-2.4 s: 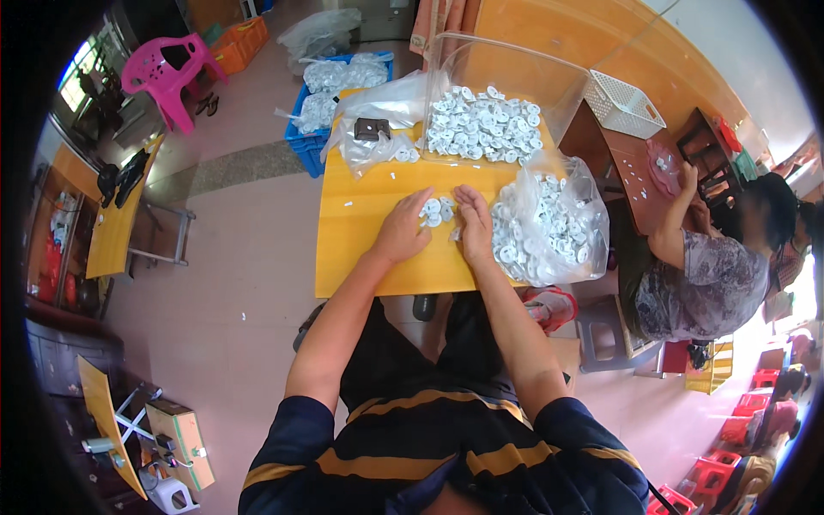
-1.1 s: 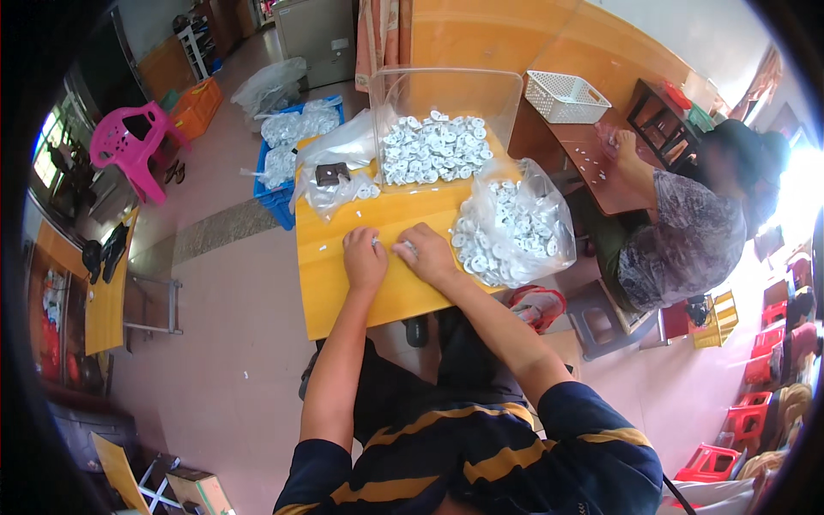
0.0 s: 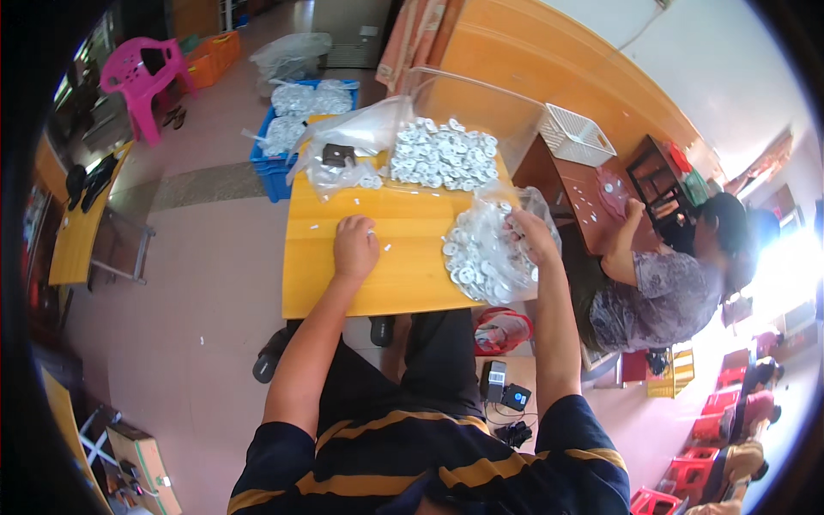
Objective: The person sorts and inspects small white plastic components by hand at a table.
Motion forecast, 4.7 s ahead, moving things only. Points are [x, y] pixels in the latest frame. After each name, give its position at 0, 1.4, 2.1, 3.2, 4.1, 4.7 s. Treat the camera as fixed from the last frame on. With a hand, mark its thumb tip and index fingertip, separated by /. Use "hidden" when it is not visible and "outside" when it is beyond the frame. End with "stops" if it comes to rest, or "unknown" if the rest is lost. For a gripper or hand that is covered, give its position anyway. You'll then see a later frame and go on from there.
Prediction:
few white plastic discs: [369, 180] [363, 165] hidden [356, 235] [401, 260] [402, 259]
left hand: [372, 235]/[373, 225] [383, 191]/[383, 162] [380, 210]/[377, 197] [342, 214]/[358, 214] [362, 229]/[384, 229] [383, 229]/[399, 230]
right hand: [517, 209]/[510, 220] [527, 237]/[534, 226] [420, 205]/[421, 188] [428, 226]/[419, 220] [426, 247]/[407, 239] [433, 248]/[406, 233]

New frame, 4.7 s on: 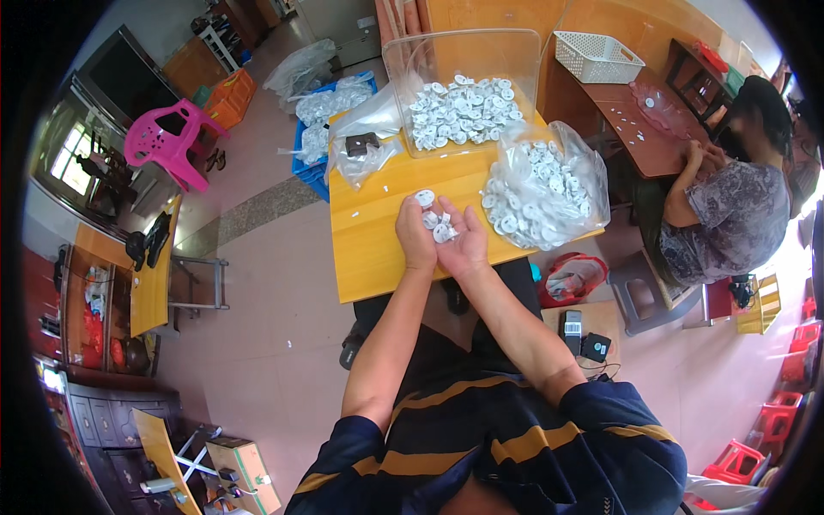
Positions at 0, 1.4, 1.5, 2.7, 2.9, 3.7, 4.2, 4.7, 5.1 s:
large handful of white plastic discs: hidden hidden hidden [444, 163] [429, 181] [444, 208] stops
left hand: [411, 201]/[428, 197] [432, 220]/[433, 221] [432, 221]/[433, 221] [432, 221]/[433, 217] [423, 221]/[421, 213] [405, 218]/[410, 198] [418, 226]/[429, 198] [409, 223]/[416, 194] [409, 222]/[417, 195]
right hand: [470, 205]/[440, 198] [506, 124]/[503, 112] [494, 124]/[490, 110] [452, 173]/[451, 162] [444, 193]/[440, 172] [470, 208]/[456, 183] [468, 209]/[456, 184] [465, 209]/[450, 189] [466, 209]/[450, 189]

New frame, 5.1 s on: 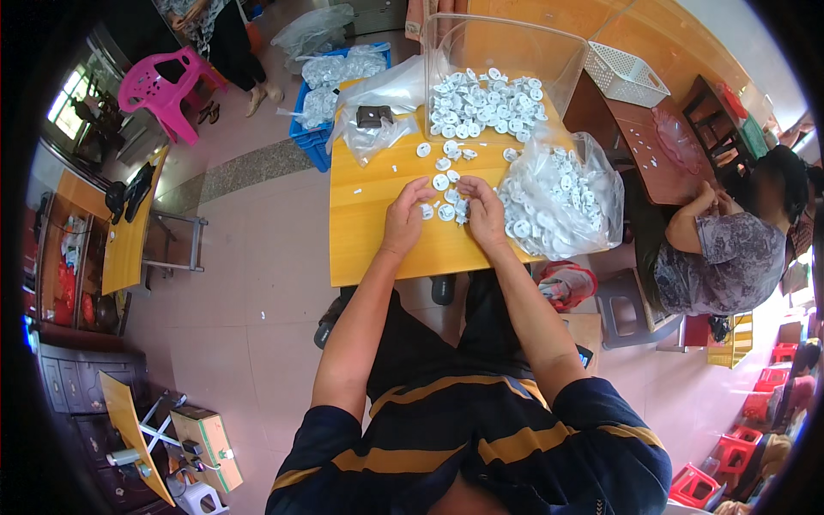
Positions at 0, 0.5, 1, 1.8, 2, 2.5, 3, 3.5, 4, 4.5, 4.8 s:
large handful of white plastic discs: [451, 203] [447, 204] [449, 205] [438, 212] stops
left hand: [413, 208]/[426, 180] [414, 209]/[425, 181] [415, 207]/[429, 180] [421, 210]/[434, 184] [419, 211]/[433, 185] [411, 202]/[418, 179] [408, 174]/[412, 151] [391, 197]/[391, 179] [386, 186]/[388, 169] [412, 160]/[413, 134] [418, 161]/[419, 133]
right hand: [474, 203]/[461, 180] [473, 201]/[461, 181] [474, 200]/[462, 181] [460, 209]/[447, 194] [460, 205]/[448, 191] [476, 177]/[470, 166] [465, 165]/[457, 150] [467, 168]/[459, 156] [468, 171]/[459, 157] stops

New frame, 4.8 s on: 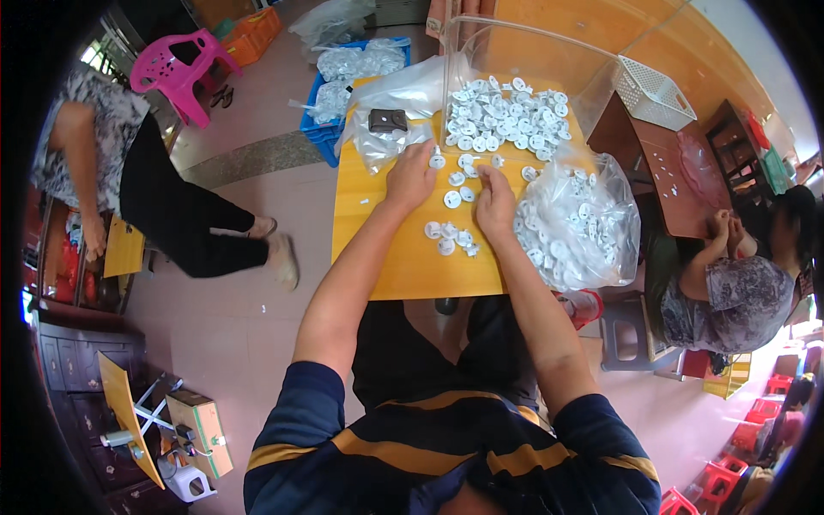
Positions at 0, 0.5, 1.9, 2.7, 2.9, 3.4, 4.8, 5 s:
left hand: [432, 171]/[434, 142] [433, 170]/[433, 160] [432, 182]/[454, 163] [431, 183]/[451, 165] [432, 182]/[451, 165] [429, 191]/[449, 171] [457, 230]/[454, 212] [459, 225]/[454, 214]
right hand: [487, 188]/[480, 169] [485, 189]/[478, 168] [483, 193]/[473, 169] [480, 190]/[470, 171] [481, 190]/[471, 171] [478, 192]/[466, 177] [450, 216]/[458, 211] [455, 208]/[461, 206]

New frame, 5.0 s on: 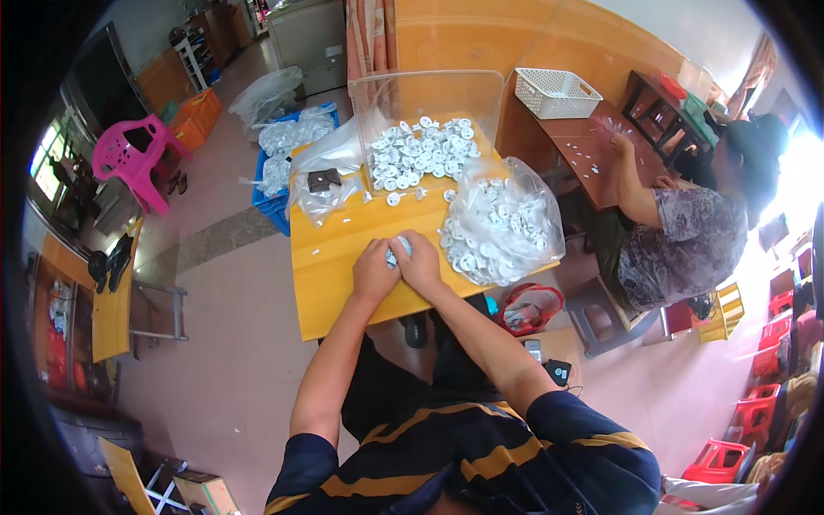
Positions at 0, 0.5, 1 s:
large handful of white plastic discs: [397, 252] [400, 247] [493, 189]
left hand: [400, 255]/[394, 246] [409, 249]/[402, 237] [501, 191]/[492, 184]
right hand: [393, 240]/[399, 238] [403, 228]/[404, 232] [508, 171]/[499, 173]

